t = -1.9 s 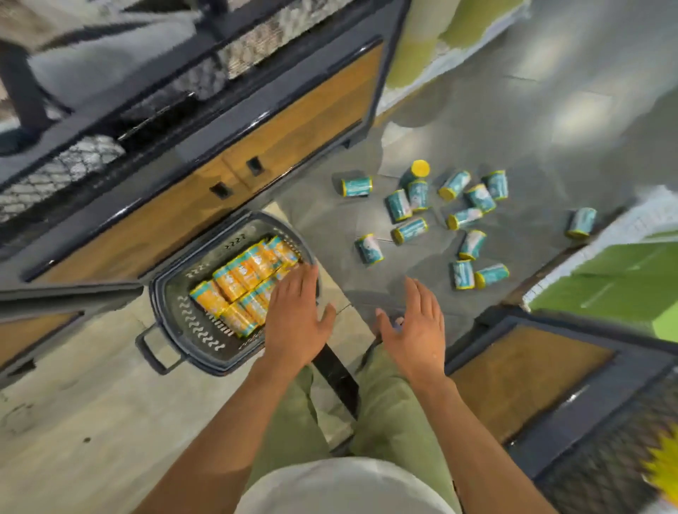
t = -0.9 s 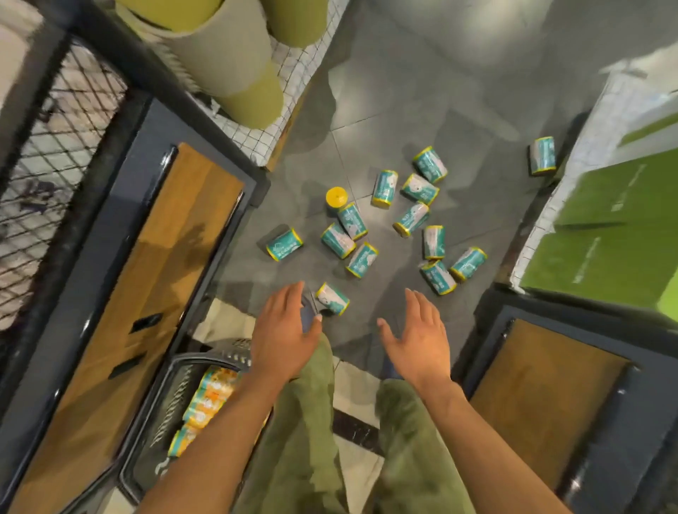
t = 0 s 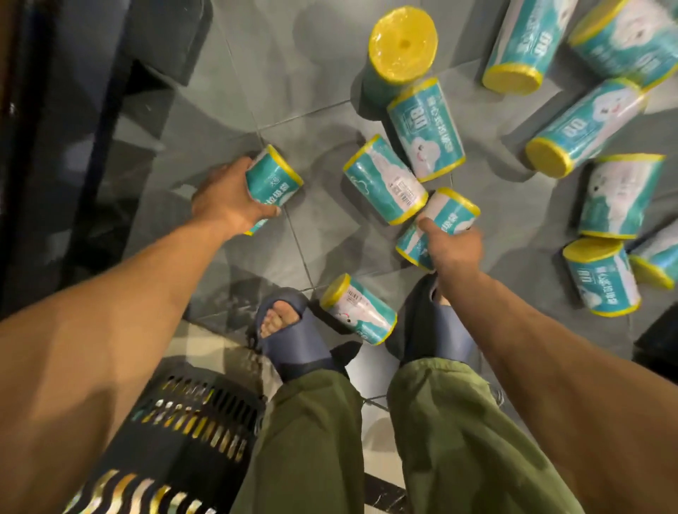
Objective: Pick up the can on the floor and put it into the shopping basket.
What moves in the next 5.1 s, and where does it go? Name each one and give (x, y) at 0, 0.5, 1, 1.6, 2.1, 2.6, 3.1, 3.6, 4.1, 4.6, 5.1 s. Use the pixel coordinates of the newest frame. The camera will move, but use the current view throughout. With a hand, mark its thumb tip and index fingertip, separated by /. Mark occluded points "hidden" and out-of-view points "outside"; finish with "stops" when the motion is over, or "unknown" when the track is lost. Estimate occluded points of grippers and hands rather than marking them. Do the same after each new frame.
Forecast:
teal can with yellow ends: (266, 187) (297, 336) outside outside outside outside stops
teal can with yellow ends: (438, 228) (544, 356) hidden outside outside outside stops
teal can with yellow ends: (359, 308) (359, 308) (359, 308) (359, 308) (359, 308) (359, 308) (359, 308) (359, 308) (359, 308) (355, 309) (340, 342)
teal can with yellow ends: (386, 180) (386, 180) (386, 180) (386, 180) (386, 180) (386, 180) (386, 180) (386, 180) (386, 180) (376, 169) (397, 218)
left hand: (282, 215)/(259, 182) (334, 370)/(280, 332) unknown
right hand: (419, 218)/(444, 227) (514, 365)/(538, 329) unknown

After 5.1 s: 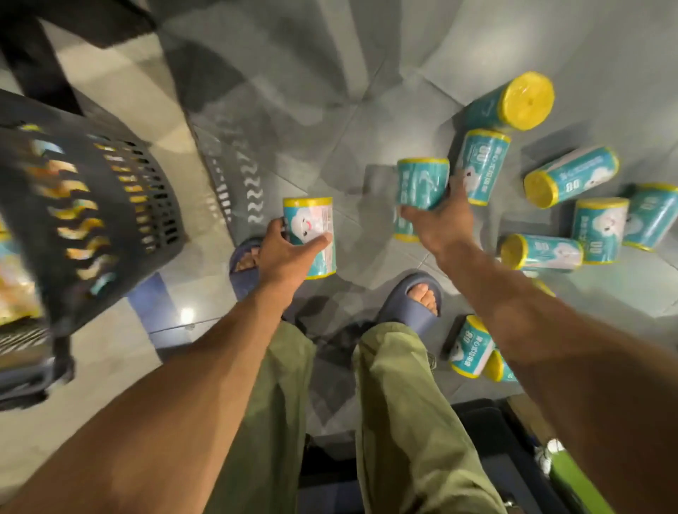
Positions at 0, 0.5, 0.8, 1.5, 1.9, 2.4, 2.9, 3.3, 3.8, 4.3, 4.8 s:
teal can with yellow ends: (310, 237) (81, 376) outside outside outside outside outside stops
teal can with yellow ends: (422, 196) (387, 403) outside outside (22, 154) outside outside stops
left hand: (329, 237)/(301, 229) (67, 422)/(12, 362) outside outside outside outside unknown
right hand: (398, 207)/(430, 186) (327, 504)/(393, 393) outside outside outside outside unknown

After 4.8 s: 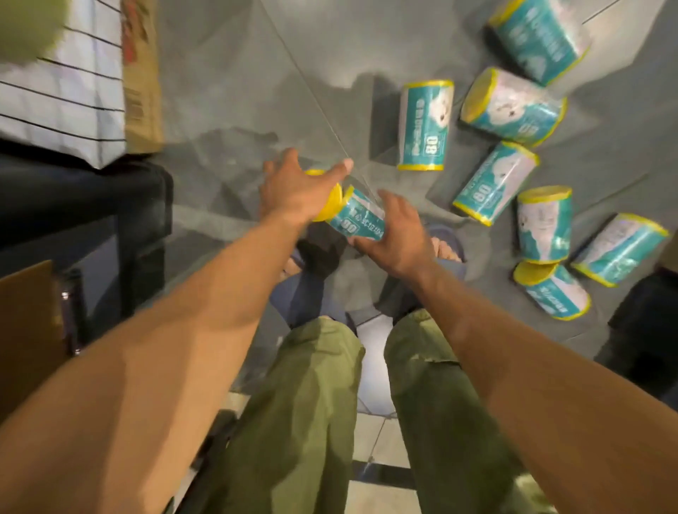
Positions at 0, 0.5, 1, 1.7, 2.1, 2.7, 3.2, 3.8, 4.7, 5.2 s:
teal can with yellow ends: (321, 197) (317, 203) (299, 370) outside outside outside outside stops
teal can with yellow ends: (359, 216) (389, 217) (514, 345) outside outside outside outside outside stops
left hand: (349, 168)/(299, 164) (328, 211)/(311, 200) outside/(252, 357) outside outside outside outside outside unknown
right hand: (354, 245)/(381, 203) (382, 248)/(406, 216) (489, 447)/(549, 382) outside outside outside outside outside unknown

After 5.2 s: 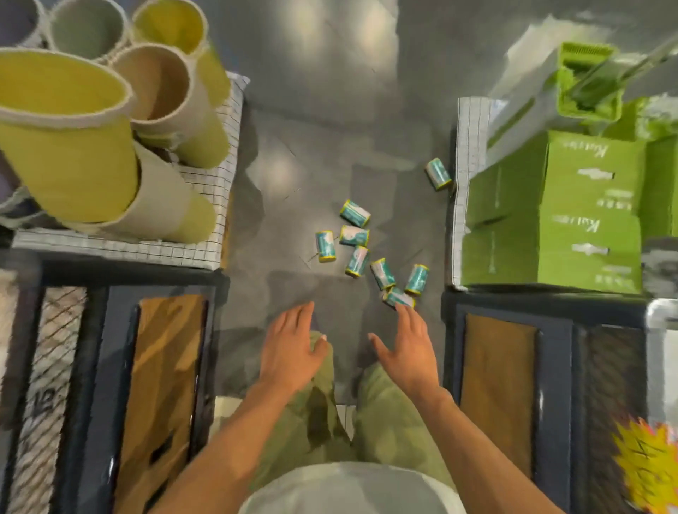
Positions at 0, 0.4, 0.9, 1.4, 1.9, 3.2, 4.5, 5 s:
teal can with yellow ends: (325, 245) (325, 245) (324, 246) (320, 256) (289, 272) outside (267, 510) outside
teal can with yellow ends: (357, 261) (357, 261) (357, 262) (358, 269) (356, 252) outside (274, 483) (273, 493)
left hand: (322, 340)/(308, 311) (331, 256)/(319, 243) (333, 248)/(322, 246) (330, 253)/(318, 253) (302, 274)/(281, 274) outside (278, 507)/outside outside
right hand: (372, 337)/(400, 307) (359, 261)/(376, 256) (346, 259)/(359, 264) (351, 264)/(361, 265) (345, 262)/(357, 255) outside (276, 488)/(273, 476) outside

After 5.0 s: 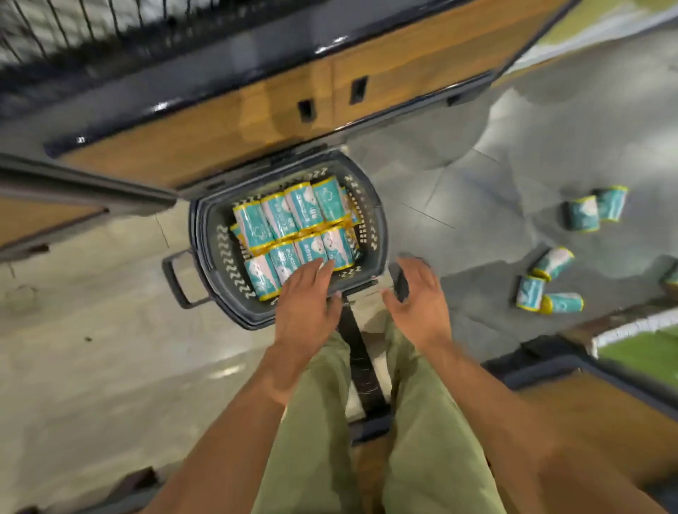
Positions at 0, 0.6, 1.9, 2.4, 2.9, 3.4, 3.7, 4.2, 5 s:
teal can with yellow ends: (583, 213) (583, 213) (583, 213) (583, 213) (600, 225) outside outside outside (377, 472)
teal can with yellow ends: (552, 264) (552, 264) (552, 264) (552, 264) (577, 264) outside outside outside (381, 333)
left hand: (336, 292)/(328, 263) outside/(672, 346) outside (597, 226)/(612, 221) (597, 223)/(608, 221) outside outside outside (387, 455)/(360, 478)
right hand: (385, 290)/(398, 263) outside outside (578, 263)/(579, 279) (573, 258)/(574, 269) outside outside outside (370, 359)/(359, 317)

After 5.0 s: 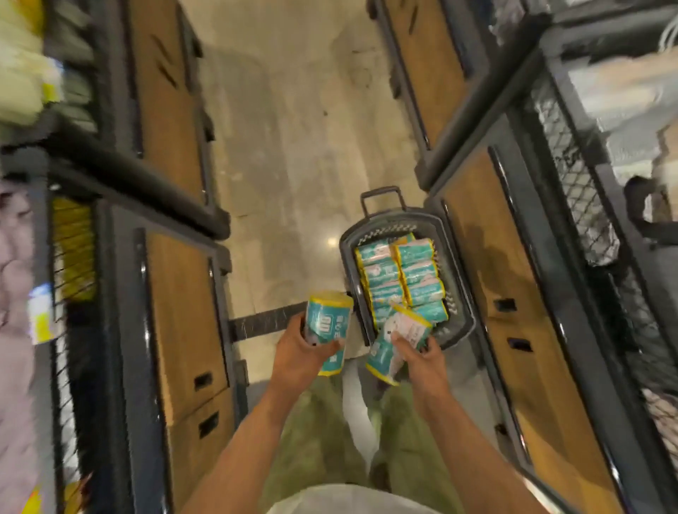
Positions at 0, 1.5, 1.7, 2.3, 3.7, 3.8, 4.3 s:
teal can with yellow ends: (327, 333) (385, 294) (385, 295) (402, 270) (407, 236) stops
teal can with yellow ends: (398, 344) (395, 333) (395, 330) (404, 316) (404, 316) (404, 316) hidden
left hand: (342, 340)/(317, 321) (386, 308)/(379, 288) (388, 307)/(380, 289) (392, 263)/(396, 256) (397, 252)/(415, 228) (410, 267)/(433, 242) outside
right hand: (388, 336)/(403, 331) (388, 332)/(413, 328) (388, 328)/(412, 322) (401, 270)/(402, 268) (411, 282)/(436, 284) (418, 301)/(447, 305) outside

